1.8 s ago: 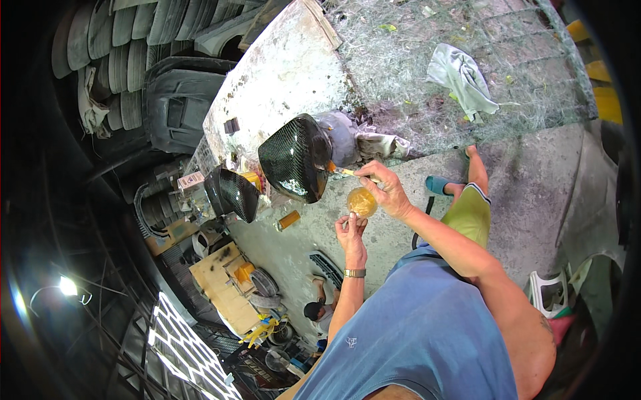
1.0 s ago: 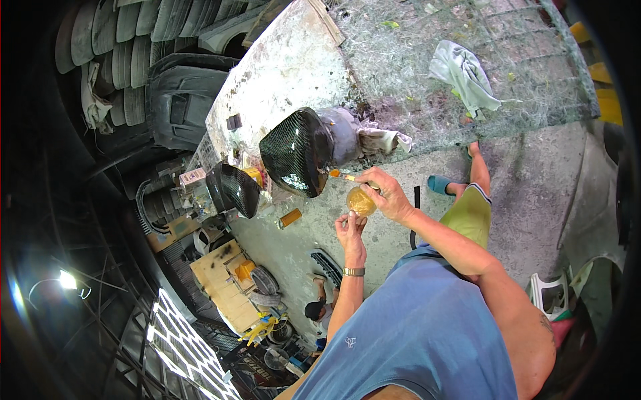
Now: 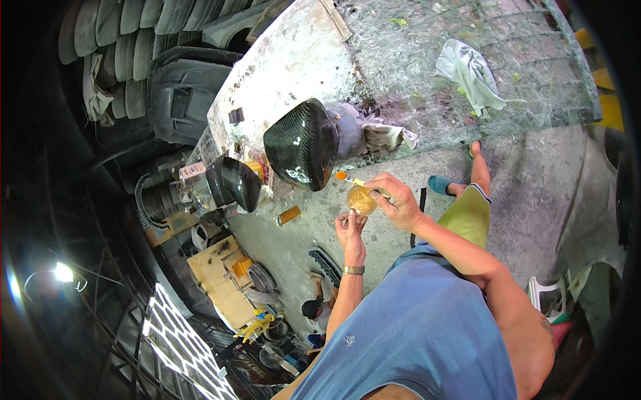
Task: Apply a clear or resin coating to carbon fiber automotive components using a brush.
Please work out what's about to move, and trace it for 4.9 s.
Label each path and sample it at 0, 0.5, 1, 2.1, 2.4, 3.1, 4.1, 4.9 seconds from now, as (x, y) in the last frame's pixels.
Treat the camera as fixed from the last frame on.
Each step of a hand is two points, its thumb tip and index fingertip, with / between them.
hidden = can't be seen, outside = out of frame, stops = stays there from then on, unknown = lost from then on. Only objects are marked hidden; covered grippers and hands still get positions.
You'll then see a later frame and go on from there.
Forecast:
small paintbrush with orange bristles: (361, 183) (362, 162) (350, 117) (360, 146) (352, 139) (378, 132) (305, 78) (308, 82)
clear plastic cup of amber resin: (362, 200) (362, 199) (363, 198) (365, 193) (367, 192) (383, 180) (393, 170) (398, 178)
left hand: (350, 212)/(349, 214) (351, 212)/(348, 214) (353, 211)/(350, 212) (353, 204)/(350, 207) (354, 204)/(353, 207) (374, 194)/(371, 197) (384, 186)/(382, 191) (391, 194)/(388, 198)
right hand: (373, 195)/(368, 186) (372, 164)/(368, 159) (364, 128)/(360, 123) (370, 150)/(365, 146) (365, 144)/(357, 137) (388, 130)/(383, 126) (316, 74)/(313, 74) (302, 74)/(308, 74)

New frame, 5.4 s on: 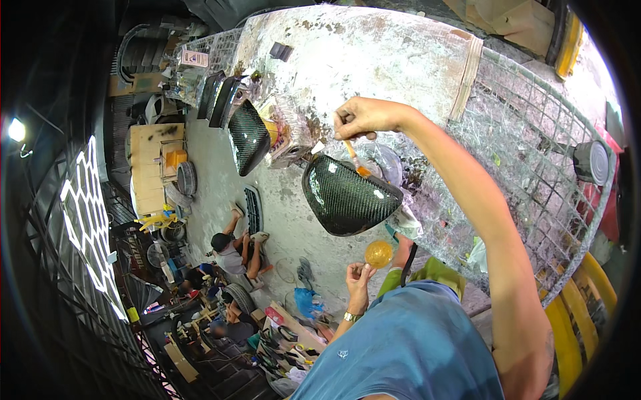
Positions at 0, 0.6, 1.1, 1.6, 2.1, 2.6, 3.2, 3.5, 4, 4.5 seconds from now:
small paintbrush with orange bristles: (351, 149) (435, 165) (386, 233) (415, 216) (347, 242) (393, 228) (362, 239) (416, 210) (377, 225) (388, 224)
clear plastic cup of amber resin: (379, 254) (377, 248) (372, 239) (353, 241) (338, 234) (339, 237) (340, 235) (342, 236) (342, 232) (344, 230)
left hand: (368, 266)/(364, 265) (365, 257)/(361, 257) (359, 246)/(356, 244) (340, 246)/(336, 244) (327, 238)/(323, 235) (326, 241)/(322, 238) (327, 240)/(322, 237) (329, 241)/(324, 238) (328, 236)/(325, 234) (331, 235)/(327, 233)
right hand: (338, 137)/(346, 137) (449, 168)/(445, 163) (390, 245)/(392, 238) (417, 226)/(423, 217) (348, 259)/(349, 253) (392, 237)/(395, 231) (368, 247)/(369, 239) (413, 219)/(416, 211) (382, 232)/(381, 223) (384, 236)/(392, 229)

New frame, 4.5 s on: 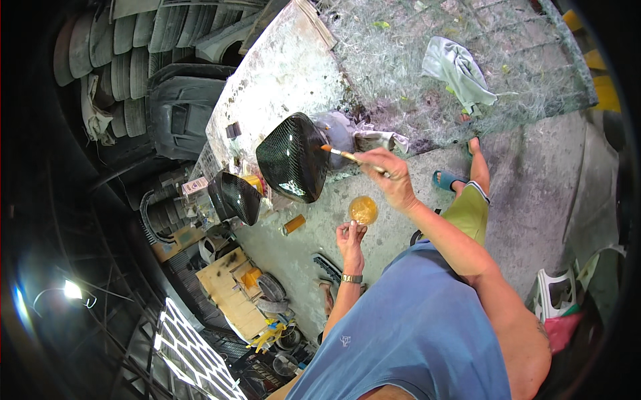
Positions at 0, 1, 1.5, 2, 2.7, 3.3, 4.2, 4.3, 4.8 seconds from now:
small paintbrush with orange bristles: (352, 157) (344, 185) (356, 187) (359, 184) (343, 134) (353, 148) (299, 92) (292, 101) (288, 122)
clear plastic cup of amber resin: (363, 210) (362, 210) (364, 208) (366, 205) (370, 201) (373, 194) (377, 200) (378, 203) (383, 216)
left hand: (352, 222)/(351, 224) (350, 221)/(350, 223) (353, 220)/(352, 221) (354, 217)/(354, 219) (359, 214)/(358, 216) (362, 208)/(361, 211) (370, 215)/(370, 218) (371, 218)/(372, 222) (378, 232)/(380, 236)
right hand: (363, 171)/(357, 157) (365, 201)/(352, 189) (369, 189)/(361, 181) (372, 180)/(366, 179) (356, 141)/(346, 135) (364, 148)/(357, 145) (303, 91)/(300, 94) (289, 96)/(291, 96) (273, 126)/(278, 121)

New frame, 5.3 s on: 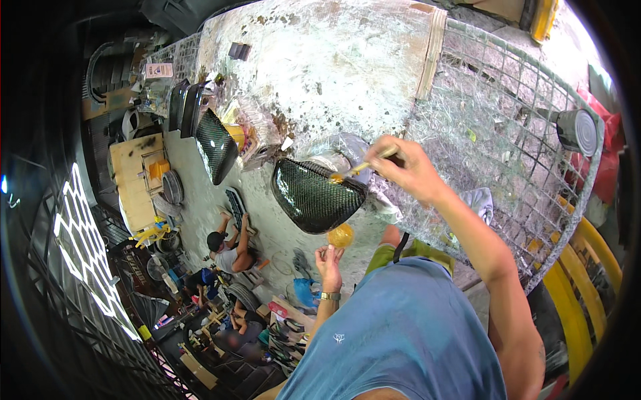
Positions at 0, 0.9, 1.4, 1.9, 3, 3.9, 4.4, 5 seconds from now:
small paintbrush with orange bristles: (362, 167) (300, 135) (459, 109) (386, 232) (271, 191) (270, 206) (351, 266) (408, 252)
clear plastic cup of amber resin: (340, 235) (331, 253) (323, 234) (304, 211) (296, 211) (294, 213) (311, 216) (301, 229)
left hand: (329, 246)/(328, 247) (324, 264)/(323, 266) (317, 246)/(317, 247) (298, 218)/(297, 218) (294, 218)/(291, 216) (290, 221)/(287, 217) (304, 224)/(302, 219) (293, 239)/(295, 235)
right hand: (374, 162)/(372, 162) (293, 125)/(298, 128) (482, 104)/(473, 95) (396, 250)/(398, 237) (266, 188)/(272, 185) (275, 215)/(272, 207) (358, 279)/(354, 275) (418, 264)/(416, 255)

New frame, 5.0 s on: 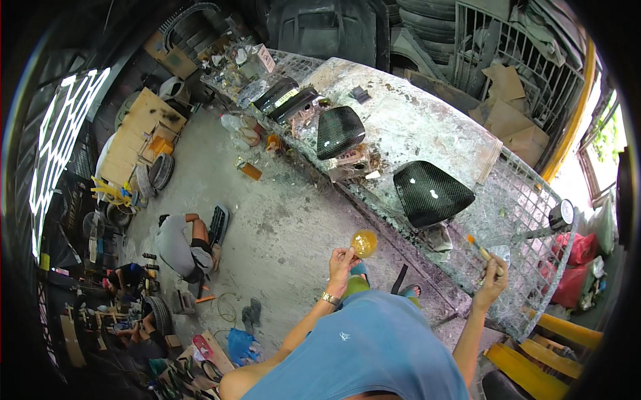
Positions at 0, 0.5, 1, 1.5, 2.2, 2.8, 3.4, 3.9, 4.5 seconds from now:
small paintbrush with orange bristles: (484, 253) (378, 187) (327, 158) (355, 135) (318, 166) (347, 156) (347, 166) (367, 162) (364, 163)
clear plastic cup of amber resin: (364, 243) (327, 217) (314, 203) (315, 198) (310, 198) (305, 196) (303, 191) stops
left hand: (353, 249)/(349, 250) (315, 221)/(313, 221) (303, 205)/(301, 204) (304, 201)/(302, 200) (297, 196)/(296, 198) (292, 194)/(291, 195) (291, 188)/(289, 188) stops
right hand: (491, 260)/(488, 256) (385, 192)/(385, 188) (327, 169)/(327, 159) (356, 140)/(357, 134) (320, 182)/(321, 170) (345, 169)/(352, 162) (346, 175)/(349, 169) (368, 170)/(368, 165) (366, 168)/(365, 164)

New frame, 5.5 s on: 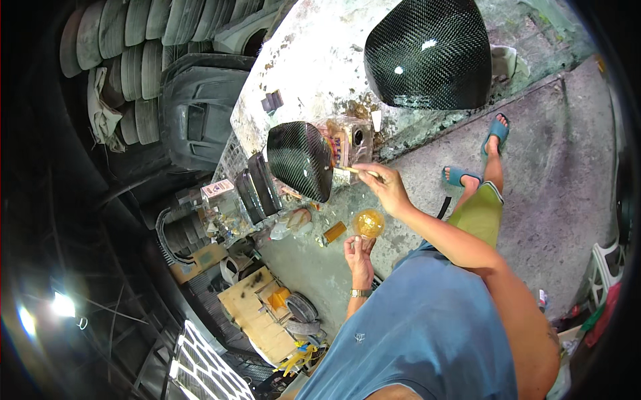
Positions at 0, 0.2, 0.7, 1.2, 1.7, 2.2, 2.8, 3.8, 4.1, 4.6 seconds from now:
small paintbrush with orange bristles: (354, 170) (356, 196) (354, 146) (352, 191) (358, 211) (380, 168) (365, 186) (245, 178) (281, 185) (282, 130)
clear plastic cup of amber resin: (369, 223) (367, 221) (364, 224) (363, 220) (374, 211) (375, 210) (371, 205) (339, 208) (318, 192) (307, 187)
left hand: (355, 238)/(357, 237) (356, 236)/(355, 236) (352, 238)/(354, 237) (353, 234)/(355, 233) (364, 225)/(363, 224) (367, 225)/(367, 224) (369, 218)/(368, 217) (341, 222)/(341, 223) (320, 207)/(319, 207) (309, 200)/(306, 199)
right hand: (362, 174)/(357, 167) (370, 193)/(361, 189) (362, 150)/(358, 143) (360, 194)/(354, 185) (371, 218)/(363, 207) (392, 173)/(387, 161) (367, 178)/(366, 176) (237, 177)/(242, 170) (275, 180)/(279, 176) (274, 132)/(278, 121)

